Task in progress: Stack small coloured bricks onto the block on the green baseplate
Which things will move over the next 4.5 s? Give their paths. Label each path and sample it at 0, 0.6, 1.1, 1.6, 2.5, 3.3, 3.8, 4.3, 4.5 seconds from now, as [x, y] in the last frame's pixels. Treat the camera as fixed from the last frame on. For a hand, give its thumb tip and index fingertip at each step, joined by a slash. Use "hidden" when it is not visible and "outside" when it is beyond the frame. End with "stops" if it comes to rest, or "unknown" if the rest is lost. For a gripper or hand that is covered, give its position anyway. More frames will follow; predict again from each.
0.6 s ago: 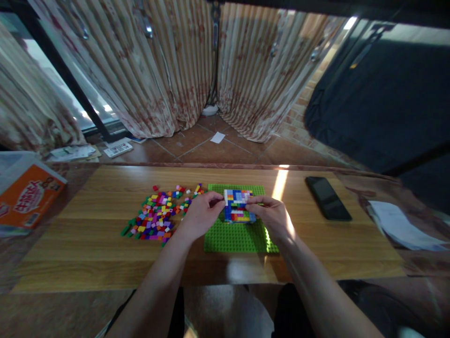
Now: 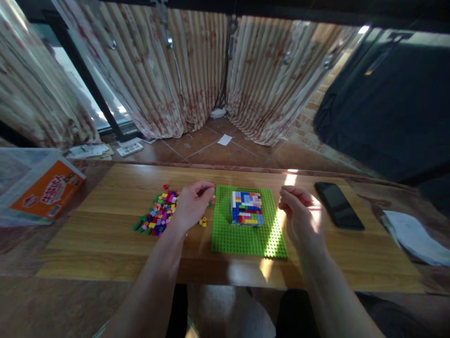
small yellow brick: hidden [204, 222] [201, 219] [242, 199] [262, 204] stops
left hand: [215, 190]/[216, 190] [182, 183]/[185, 180] [182, 187]/[184, 185] [192, 188]/[194, 187] [203, 191]/[207, 190] [203, 194]/[208, 195] stops
right hand: [282, 193]/[283, 191] [210, 225]/[202, 226] [204, 219]/[200, 221] [244, 203]/[244, 199] [265, 208]/[260, 206] [262, 207]/[262, 199] [262, 203]/[261, 198] stops

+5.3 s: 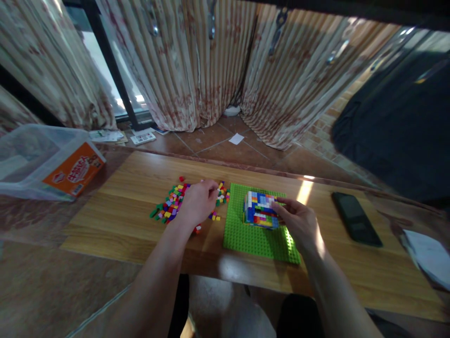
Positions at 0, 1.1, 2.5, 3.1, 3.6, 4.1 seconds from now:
small orange brick: hidden hidden [225, 196] [242, 195] [249, 197] [269, 196]
small magenta brick: hidden hidden [223, 203] [238, 199] hidden hidden
left hand: [217, 191]/[220, 193] [202, 186]/[205, 186] [222, 201]/[223, 208] [239, 200]/[241, 203] [248, 200]/[249, 204] [239, 194]/[240, 197]
right hand: [272, 202]/[273, 200] [200, 234]/[195, 231] [221, 206]/[227, 190] [245, 200]/[241, 199] [252, 202]/[246, 200] [272, 200]/[269, 199]

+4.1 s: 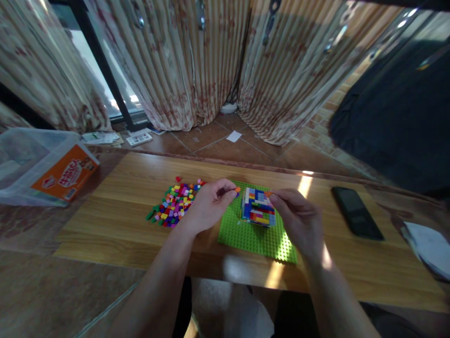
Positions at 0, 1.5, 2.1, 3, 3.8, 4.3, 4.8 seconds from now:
small orange brick: [267, 194] [260, 208] hidden hidden hidden hidden hidden
small orange brick: [238, 190] [238, 192] [256, 199] [264, 210] hidden hidden hidden
small magenta brick: hidden [236, 196] [238, 194] [240, 192] [238, 192] [237, 193] [245, 195]
left hand: [237, 193]/[238, 196] [236, 196]/[238, 198] [254, 205]/[260, 206] [240, 194]/[243, 194] [238, 194]/[242, 196] [237, 195]/[242, 197] [243, 201]/[250, 196]
right hand: [270, 198]/[268, 197] [262, 208]/[261, 209] [259, 203]/[256, 202] [266, 210]/[264, 210] [269, 207]/[267, 209] [267, 205]/[265, 208] [268, 203]/[265, 204]

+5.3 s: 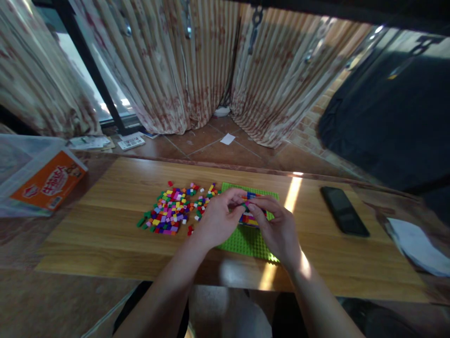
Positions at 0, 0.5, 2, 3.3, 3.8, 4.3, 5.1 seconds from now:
small magenta brick: [247, 201] [249, 202] [259, 211] hidden hidden hidden hidden
left hand: [243, 207]/[249, 198] [248, 206]/[253, 202] [236, 202]/[242, 201] [250, 207]/[253, 194] [234, 198]/[240, 193] [234, 199]/[242, 196] [235, 201]/[243, 198]
right hand: [251, 206]/[247, 205] [254, 206]/[248, 205] [261, 211]/[258, 213] [257, 205]/[250, 205] [271, 209]/[264, 209] [264, 211]/[261, 214] [265, 212]/[262, 214]

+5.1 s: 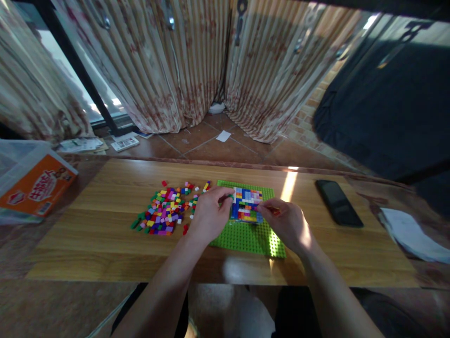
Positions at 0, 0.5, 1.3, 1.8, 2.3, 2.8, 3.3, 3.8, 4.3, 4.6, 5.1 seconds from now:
small green brick: [231, 196] [239, 196] [260, 201] [263, 204] [262, 206] [260, 205] stops
left hand: [229, 199]/[237, 195] [235, 199]/[241, 195] [255, 203]/[261, 200] [234, 195]/[233, 189] [237, 198]/[236, 193] stops
right hand: [259, 208]/[257, 210] [257, 210]/[255, 214] [262, 207]/[258, 201] [264, 207]/[264, 205] [264, 209]/[265, 207] [262, 210]/[261, 208] [261, 212]/[262, 211] [259, 212]/[256, 204] [261, 212]/[258, 208] stops

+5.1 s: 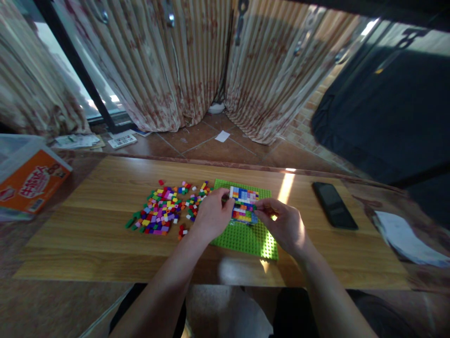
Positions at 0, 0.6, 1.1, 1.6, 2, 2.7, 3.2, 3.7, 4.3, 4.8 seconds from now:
small green brick: hidden hidden hidden hidden hidden hidden hidden [250, 198] [263, 204] [259, 204]
left hand: [231, 199]/[234, 196] [231, 199]/[232, 196] [232, 200]/[232, 201] [206, 192]/[210, 190] [196, 194]/[199, 194] [197, 196]/[201, 198] [228, 197]/[228, 196] [247, 198]/[247, 202] [232, 194]/[232, 198] [231, 195]/[231, 199]
right hand: [256, 211]/[255, 208] [256, 203]/[259, 214] [253, 202]/[255, 213] [260, 199]/[259, 211] [259, 200]/[259, 209] [259, 201]/[261, 208] [256, 201]/[250, 197] [257, 202]/[250, 197] [265, 207]/[262, 205] [260, 206]/[260, 203]

